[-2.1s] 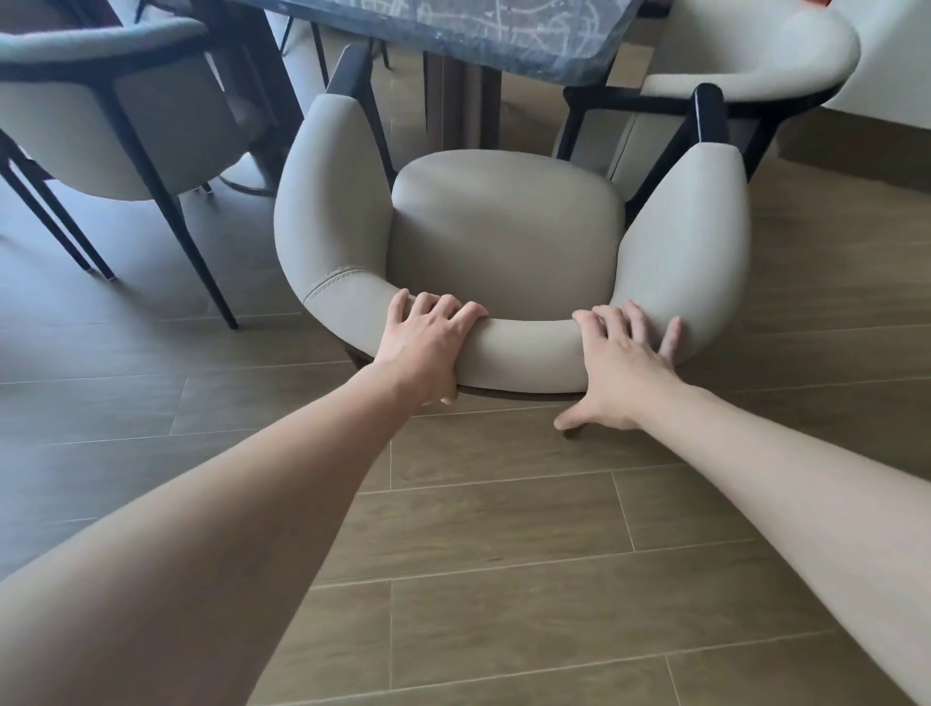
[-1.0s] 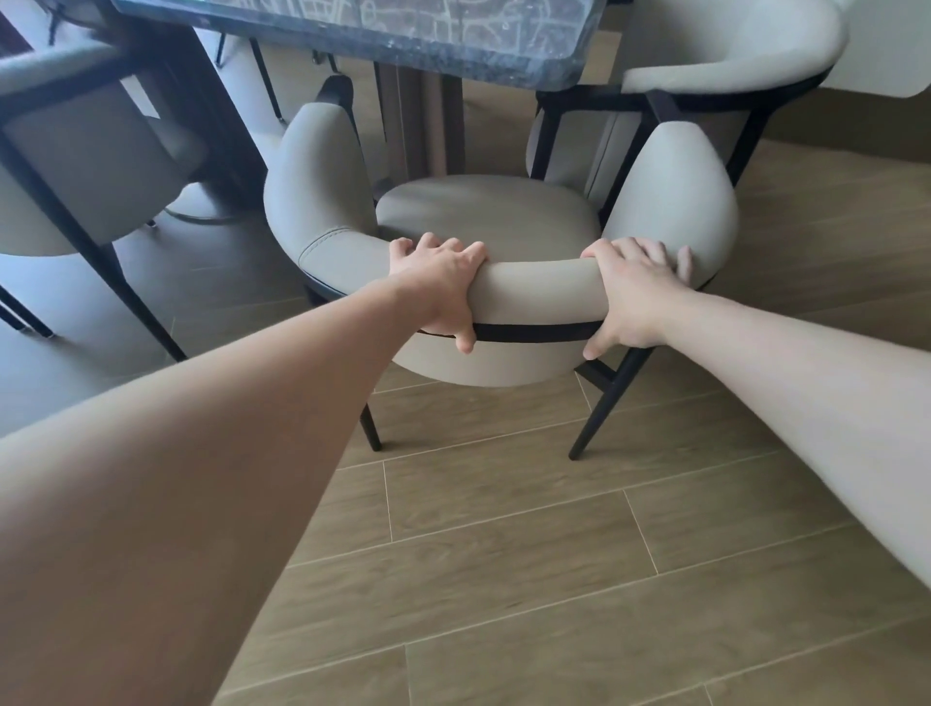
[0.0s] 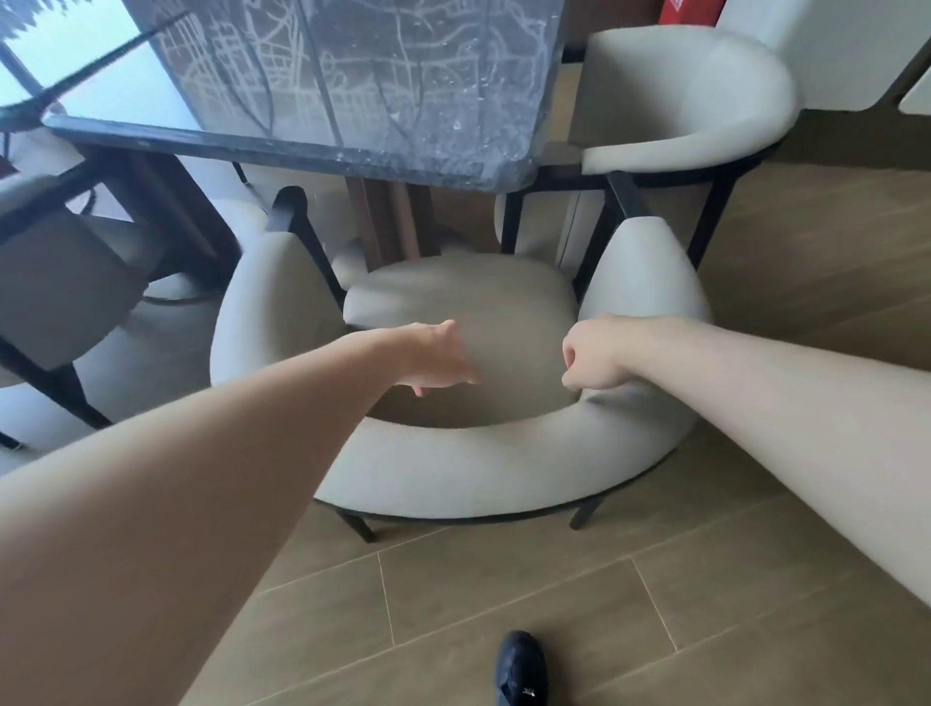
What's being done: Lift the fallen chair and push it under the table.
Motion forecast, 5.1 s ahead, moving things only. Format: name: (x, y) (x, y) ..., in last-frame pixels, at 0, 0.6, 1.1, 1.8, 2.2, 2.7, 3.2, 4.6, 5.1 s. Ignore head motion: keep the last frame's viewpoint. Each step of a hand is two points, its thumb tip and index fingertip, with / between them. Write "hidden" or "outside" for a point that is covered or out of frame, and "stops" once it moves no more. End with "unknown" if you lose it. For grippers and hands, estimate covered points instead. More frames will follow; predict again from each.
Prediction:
beige armchair with black legs: (465, 364) (465, 364) (448, 349) (458, 343) (461, 324) (462, 321) (461, 314) (226, 275) (225, 271)
left hand: (483, 364)/(465, 344) (400, 331)/(400, 317) (322, 277)/(338, 254) (328, 286)/(277, 249) (330, 269)/(271, 254) (329, 270)/(276, 265) (322, 271)/(277, 265) (117, 216)/(87, 205) (127, 209)/(100, 202)
right hand: (578, 367)/(580, 371) (584, 303)/(578, 305) (626, 316)/(635, 267) (623, 306)/(691, 255) (613, 293)/(684, 241) (613, 299)/(679, 246) (626, 308)/(690, 245) (395, 259)/(458, 203) (381, 254)/(440, 201)

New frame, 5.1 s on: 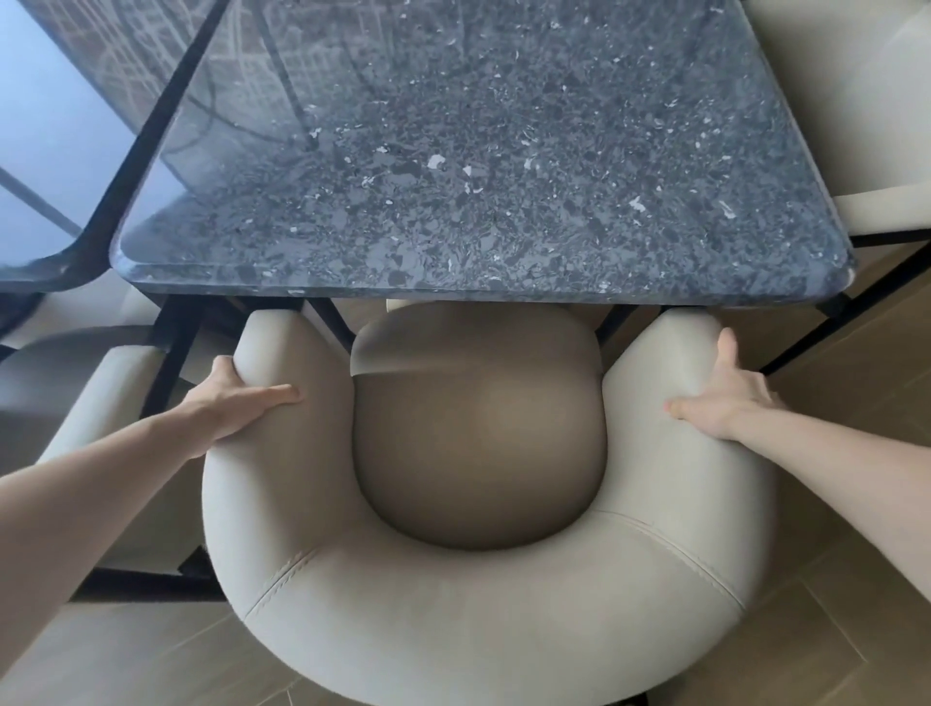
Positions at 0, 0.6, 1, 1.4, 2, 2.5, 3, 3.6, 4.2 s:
beige armchair with black legs: (480, 466) (481, 475) (511, 546) (500, 577) (485, 559) (486, 563) (487, 594) outside outside
left hand: (304, 393)/(242, 376) (317, 416)/(311, 348) (430, 655)/(439, 546) outside/(477, 598) outside/(473, 575) outside/(474, 573) outside/(447, 606) outside unknown
right hand: (668, 404)/(736, 324) (655, 431)/(691, 358) (530, 597)/(562, 480) outside/(497, 589) outside/(522, 577) outside/(524, 569) outside/(532, 606) outside unknown

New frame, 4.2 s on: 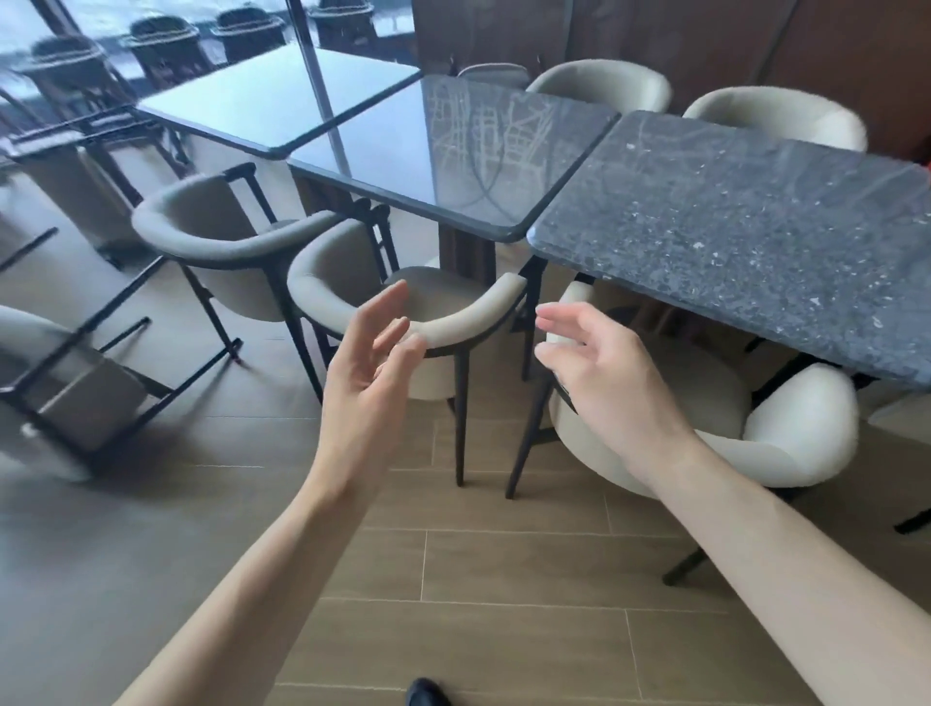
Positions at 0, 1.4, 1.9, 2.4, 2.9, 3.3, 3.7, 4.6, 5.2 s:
left hand: (415, 339)/(411, 284) outside outside outside outside outside outside outside outside
right hand: (543, 342)/(529, 304) outside outside outside outside outside outside outside outside

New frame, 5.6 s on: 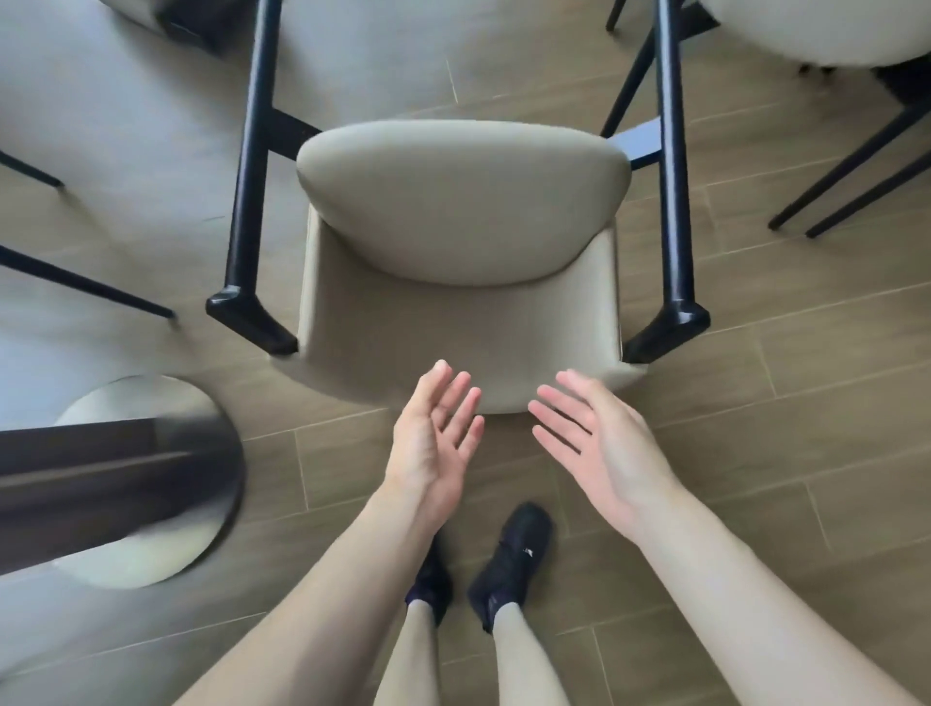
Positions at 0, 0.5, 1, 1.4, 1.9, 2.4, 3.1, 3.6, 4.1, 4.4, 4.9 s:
beige armchair with black legs: (463, 259) (463, 259) (467, 292) (467, 307) (470, 294) (473, 236) (469, 114) (464, 9) outside outside outside
left hand: (447, 364)/(454, 367) (441, 397)/(445, 401) (438, 387)/(437, 406) (422, 388)/(419, 399) (408, 376)/(411, 388) (391, 342)/(390, 360) (368, 231)/(364, 267) (355, 142)/(343, 184) outside/(339, 52) outside (413, 16)/outside
right hand: (567, 376)/(554, 377) (478, 400)/(481, 408) (488, 390)/(491, 406) (512, 385)/(515, 389) (512, 379)/(512, 393) (516, 343)/(512, 365) (523, 242)/(525, 270) (541, 141)/(550, 174) (483, 102)/outside (477, 63)/outside (481, 34)/outside

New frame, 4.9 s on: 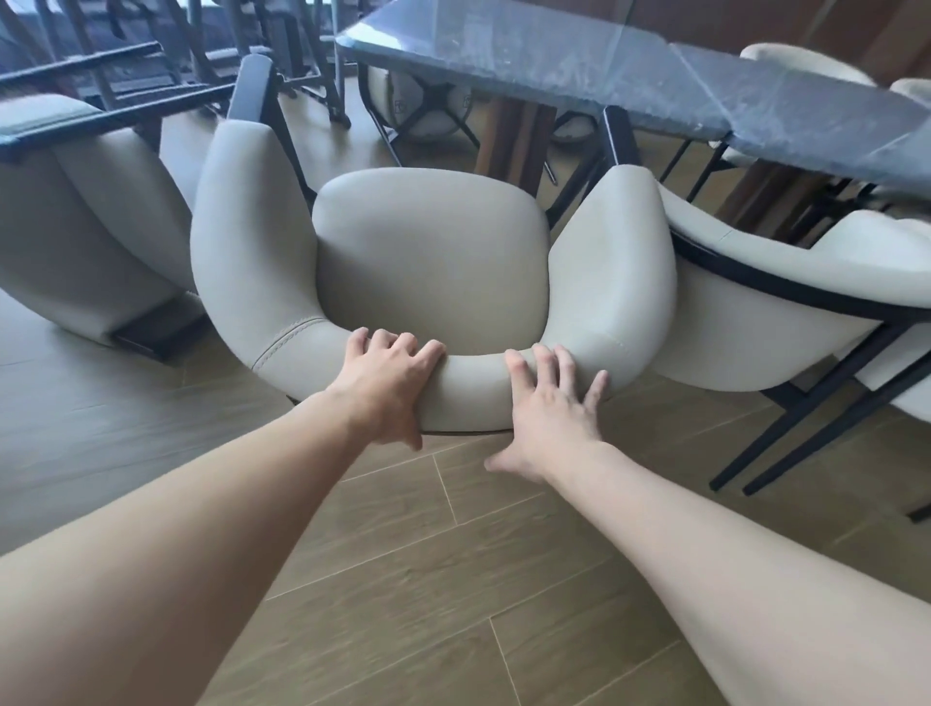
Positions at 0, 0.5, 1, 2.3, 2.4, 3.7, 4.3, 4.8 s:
beige armchair with black legs: (433, 284) (430, 254) (433, 221) (441, 189) (441, 189) (423, 156) (415, 153) (413, 148)
left hand: (418, 446)/(438, 351) (407, 366)/(433, 288) (407, 297)/(425, 234) (413, 241)/(422, 193) (413, 241)/(422, 194) (385, 226)/(443, 153) (350, 222)/(414, 152) (336, 212)/(401, 148)
right hand: (486, 457)/(511, 345) (478, 378)/(502, 276) (460, 289)/(491, 222) (455, 232)/(485, 184) (454, 232)/(484, 185) (502, 232)/(493, 198) (470, 235)/(469, 187) (452, 234)/(456, 186)

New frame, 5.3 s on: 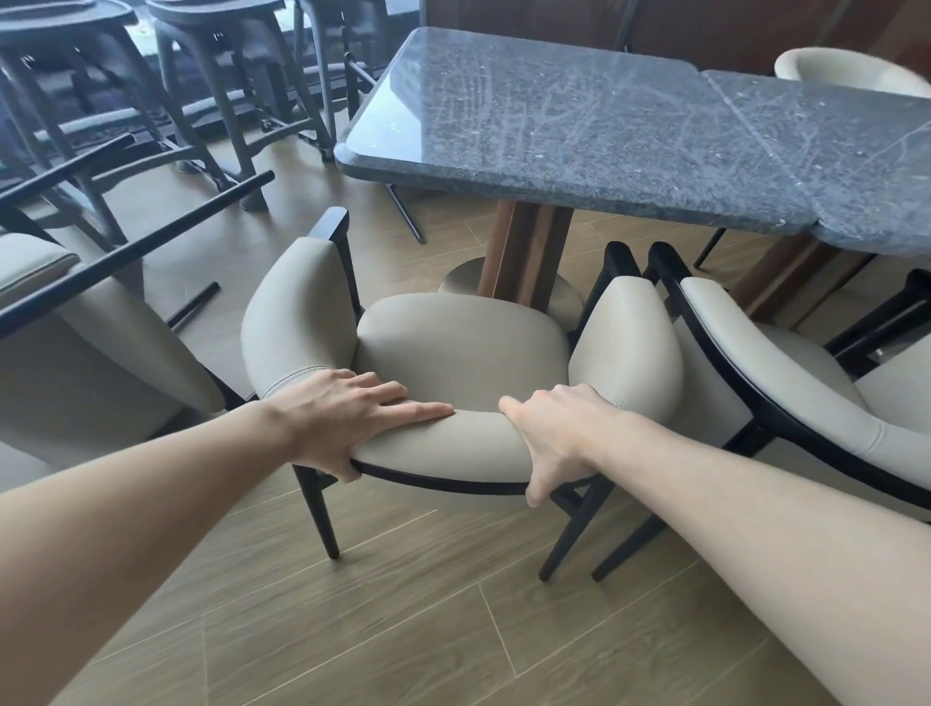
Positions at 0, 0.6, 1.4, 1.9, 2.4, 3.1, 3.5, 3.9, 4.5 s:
left hand: (367, 472)/(450, 395) (449, 424)/(450, 376) (451, 425)/(435, 412) (401, 470)/(407, 396) outside unknown
right hand: (530, 498)/(525, 424) (453, 440)/(478, 389) (464, 431)/(487, 425) (469, 478)/(476, 416) (305, 111)/(332, 82) unknown

